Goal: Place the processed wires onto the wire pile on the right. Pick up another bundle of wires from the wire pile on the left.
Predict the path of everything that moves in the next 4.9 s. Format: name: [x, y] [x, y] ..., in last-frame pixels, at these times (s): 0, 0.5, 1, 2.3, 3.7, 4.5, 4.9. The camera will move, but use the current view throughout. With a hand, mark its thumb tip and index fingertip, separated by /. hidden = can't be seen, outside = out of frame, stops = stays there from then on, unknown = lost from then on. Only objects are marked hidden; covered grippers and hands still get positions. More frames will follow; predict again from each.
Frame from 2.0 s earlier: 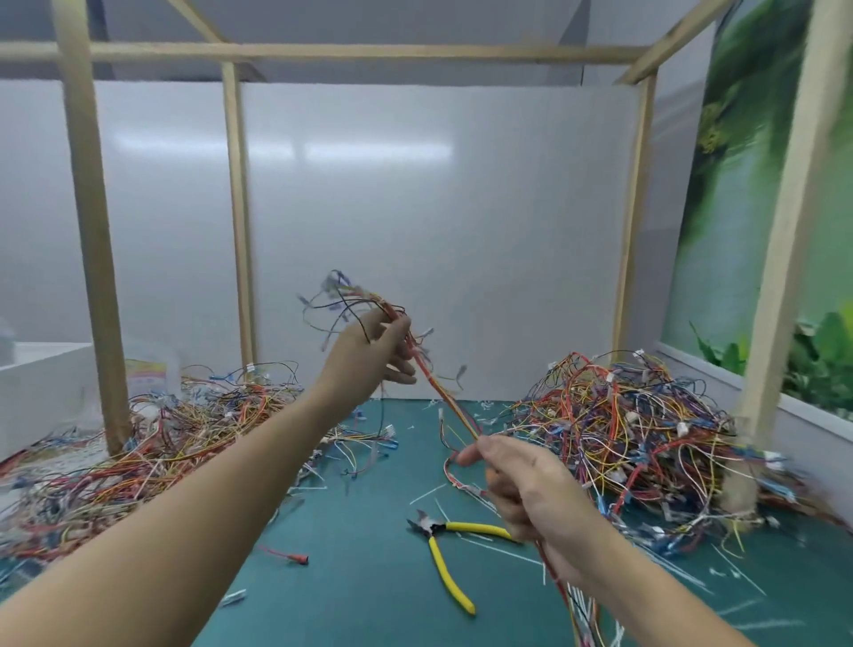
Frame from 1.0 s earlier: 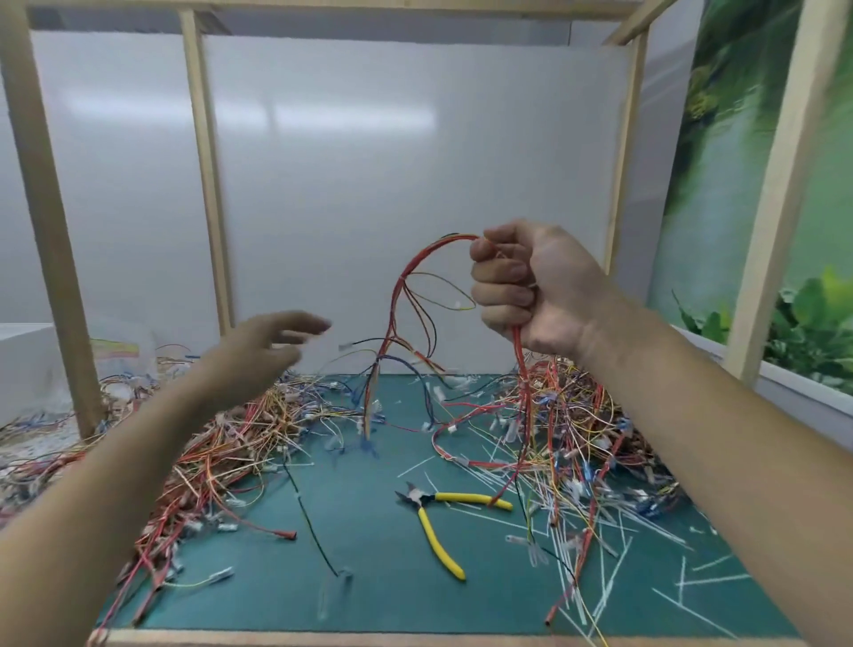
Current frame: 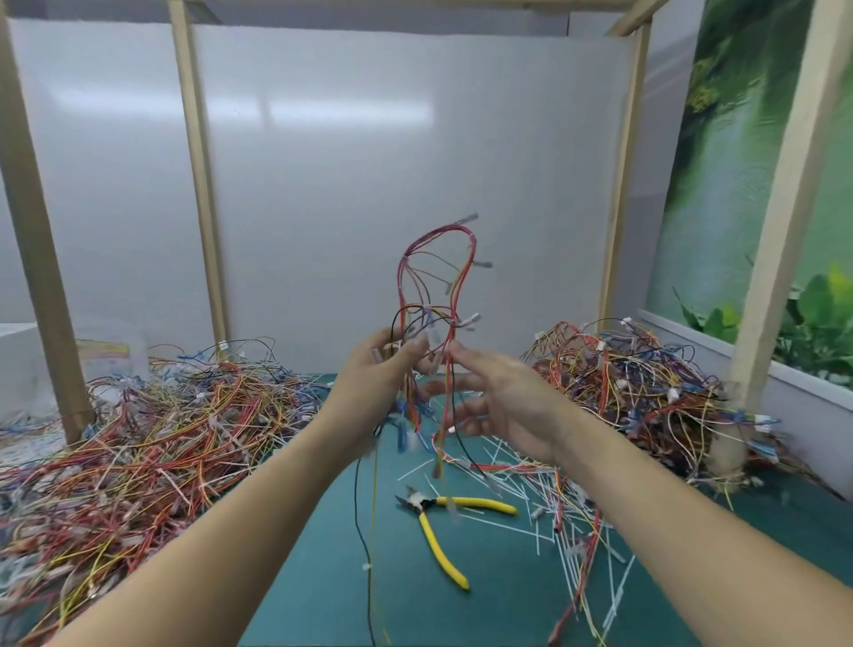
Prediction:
red and multicolored wire bundle: [445, 232] [459, 267] [570, 327] hidden hidden hidden hidden
red and yellow wire bundle with white zip ties: hidden hidden hidden [353, 425] [492, 438] [526, 435] [503, 337]
left hand: [429, 334]/[430, 337] [357, 354]/[361, 370] [622, 404]/[592, 378] [398, 488]/[419, 455] [380, 435]/[360, 388] [180, 389]/[160, 390] [331, 427]/[339, 409]
right hand: [443, 349]/[428, 367] [548, 304]/[538, 321] [634, 205]/[622, 242] [362, 414]/[349, 449] [467, 421]/[460, 447] [499, 398]/[482, 413] [480, 303]/[459, 319]

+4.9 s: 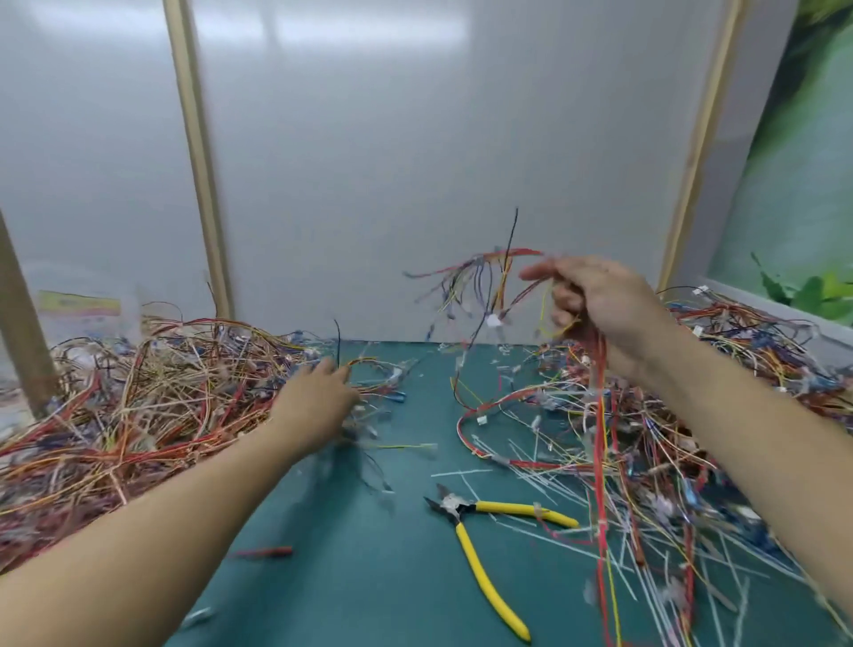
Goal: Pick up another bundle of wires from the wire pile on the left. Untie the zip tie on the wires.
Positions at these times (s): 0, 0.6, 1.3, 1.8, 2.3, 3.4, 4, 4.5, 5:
red and yellow wire bundle with white zip ties: [580, 304] [568, 305] [523, 316] [479, 444] [460, 409] [468, 403] [466, 408] stops
left hand: [346, 406]/[355, 384] [383, 368]/[382, 326] [549, 429]/[541, 429] [506, 430]/[476, 464] [492, 409]/[489, 449] [488, 428]/[505, 411] [479, 444]/[505, 429] [482, 444]/[506, 431] [465, 408]/[477, 399]
right hand: [549, 257]/[519, 278] [529, 247]/[508, 274] [490, 235]/[478, 251] [528, 471]/[561, 470] [479, 441]/[478, 432] [506, 424]/[507, 438] [495, 437]/[500, 452] [497, 436]/[502, 454] [500, 423]/[498, 442]

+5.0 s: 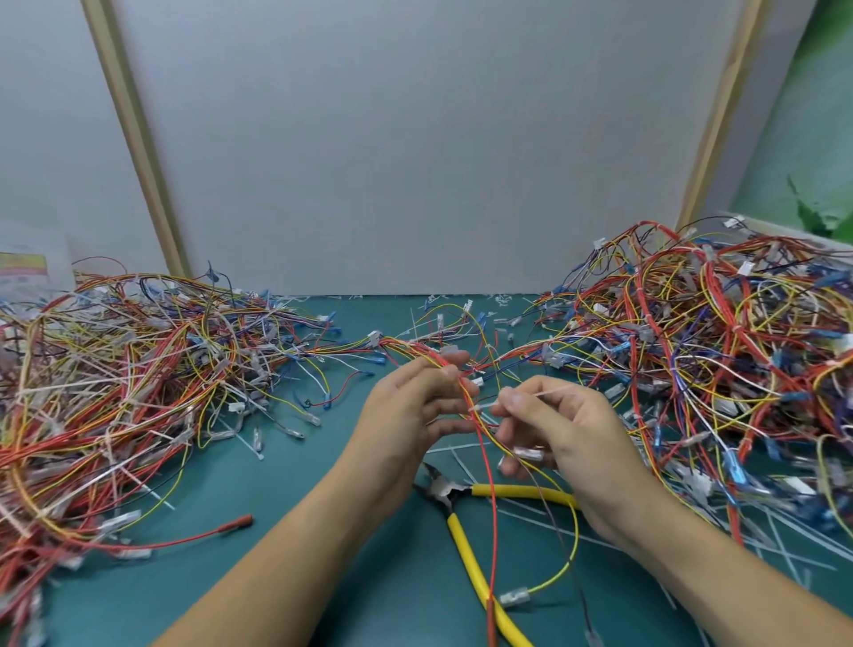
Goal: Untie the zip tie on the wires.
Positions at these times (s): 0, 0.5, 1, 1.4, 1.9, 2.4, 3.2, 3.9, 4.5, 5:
red and yellow wire bundle with white zip ties: [454, 376] [452, 384] [481, 378] [480, 404] [487, 418] [513, 420] [460, 416] [490, 420] [489, 430] [497, 439]
left hand: [455, 373]/[470, 361] [424, 353]/[437, 345] [483, 393]/[497, 369] [494, 386]/[486, 411] [497, 417]/[493, 438] [405, 335]/[408, 408] [470, 378]/[482, 380] [488, 390]/[508, 371] [503, 429]/[524, 400] [507, 446]/[540, 416]
right hand: [500, 391]/[497, 416] [508, 396]/[498, 428] [511, 379]/[494, 361] [503, 387]/[505, 401] [506, 410]/[545, 440] [529, 398]/[569, 429] [533, 368]/[510, 392] [530, 362]/[518, 363] [515, 431]/[517, 439] [511, 427]/[547, 461]

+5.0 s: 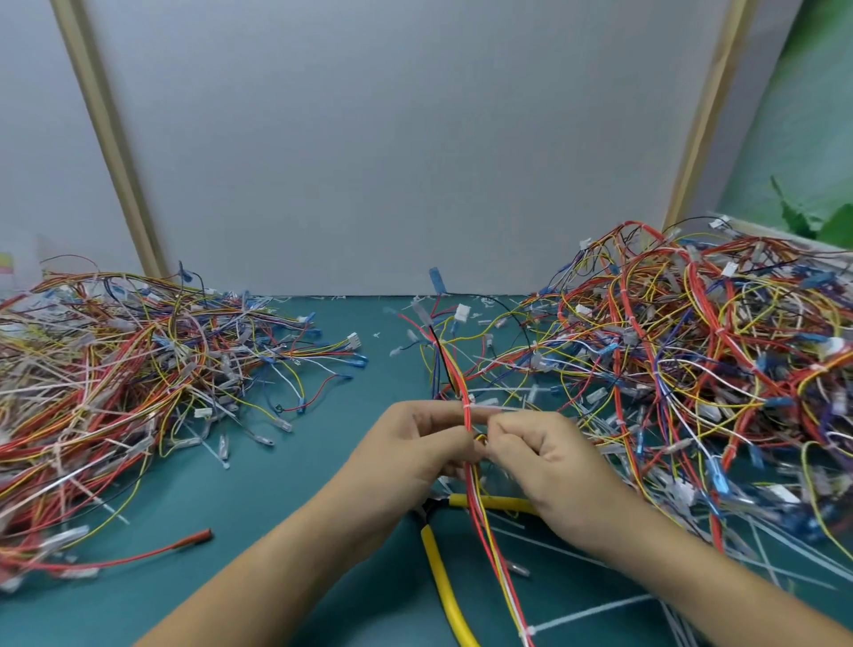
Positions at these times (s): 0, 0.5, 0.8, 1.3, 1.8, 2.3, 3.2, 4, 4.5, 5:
red and yellow wire bundle with white zip ties: [471, 447] [470, 449] [465, 444] [465, 447] [471, 453] [475, 455] [454, 462] [462, 463] [468, 467] [438, 477]
left hand: [481, 454]/[517, 422] [481, 445]/[511, 421] [470, 401]/[470, 430] [468, 405]/[457, 441] [486, 444]/[473, 459] [485, 432]/[472, 464] [459, 427]/[475, 435] [481, 429]/[479, 427] [436, 421]/[459, 425] [458, 407]/[461, 399]
right hand: [485, 434]/[522, 470] [486, 433]/[523, 470] [490, 448]/[506, 476] [483, 433]/[488, 451] [488, 442]/[520, 476] [493, 436]/[535, 468] [485, 424]/[494, 413] [489, 420]/[495, 438] [495, 424]/[504, 442] [498, 419]/[481, 423]

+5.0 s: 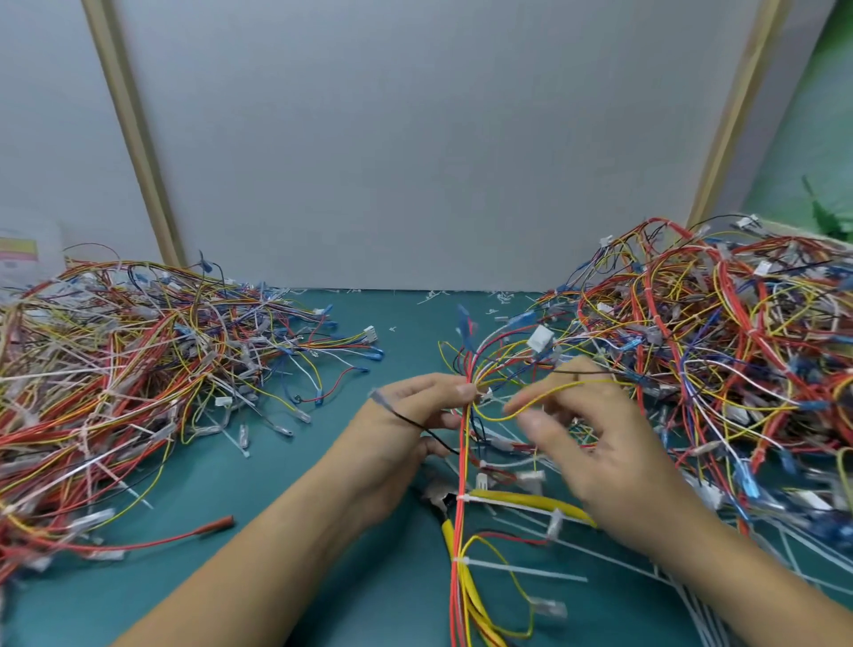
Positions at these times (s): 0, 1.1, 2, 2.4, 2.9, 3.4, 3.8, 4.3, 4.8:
red and yellow wire bundle with white zip ties: [462, 474] [476, 489] [476, 474] [466, 482] [484, 506] [466, 521] [463, 522] [465, 519] [454, 524]
left hand: [484, 403]/[485, 396] [509, 443]/[505, 419] [492, 408]/[483, 380] [485, 412]/[476, 397] [594, 470]/[576, 422] [520, 401]/[527, 400] [510, 402]/[499, 428] [527, 398]/[512, 396] [504, 390]/[515, 404]
right hand: [524, 417]/[507, 420] [507, 433]/[543, 468] [543, 430]/[510, 362] [526, 431]/[498, 404] [508, 452]/[514, 454] [486, 439]/[506, 450] [549, 370]/[513, 344] [540, 384]/[512, 385] [516, 398]/[512, 424]

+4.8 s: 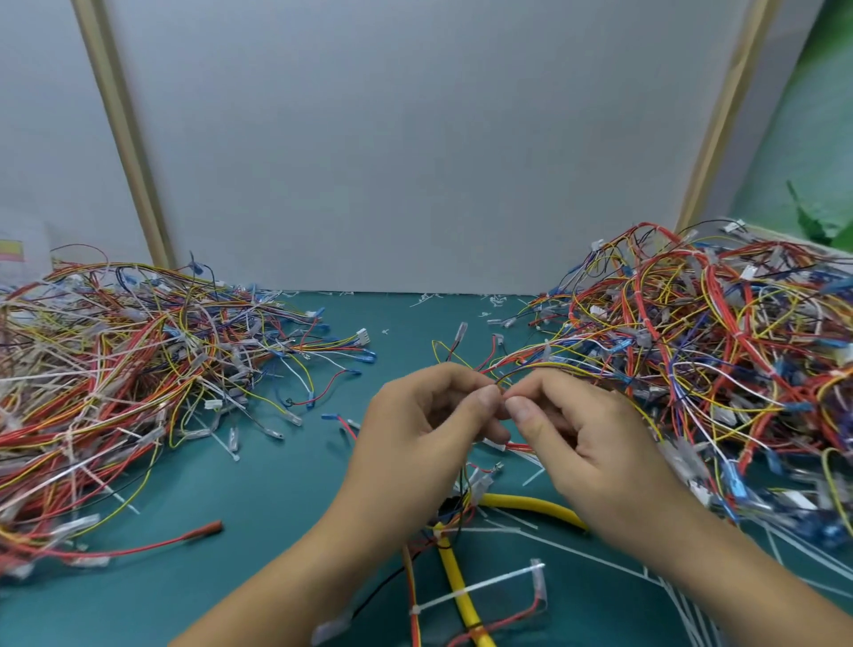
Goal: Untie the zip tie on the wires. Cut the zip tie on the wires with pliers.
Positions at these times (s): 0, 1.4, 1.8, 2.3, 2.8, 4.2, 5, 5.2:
red and yellow wire bundle with white zip ties: [444, 526] [414, 535] [395, 568] [441, 400] [448, 362] [355, 342] [416, 363] [420, 364]
yellow-handled cutting pliers: [464, 527] [464, 527] [464, 527] [464, 527] [464, 527] [528, 437] [491, 433] [487, 426]
left hand: [494, 391]/[505, 405] [490, 405]/[406, 425] [422, 507]/[374, 544] [454, 276]/[448, 285] [454, 412]/[461, 427] [365, 346]/[334, 322] [435, 389]/[420, 330] [437, 392]/[424, 333]
right hand: [506, 399]/[502, 425] [501, 402]/[518, 438] [509, 447]/[525, 420] [431, 381]/[436, 383] [443, 277]/[444, 275] [543, 449]/[507, 448] [505, 432]/[481, 438] [500, 435]/[479, 435]

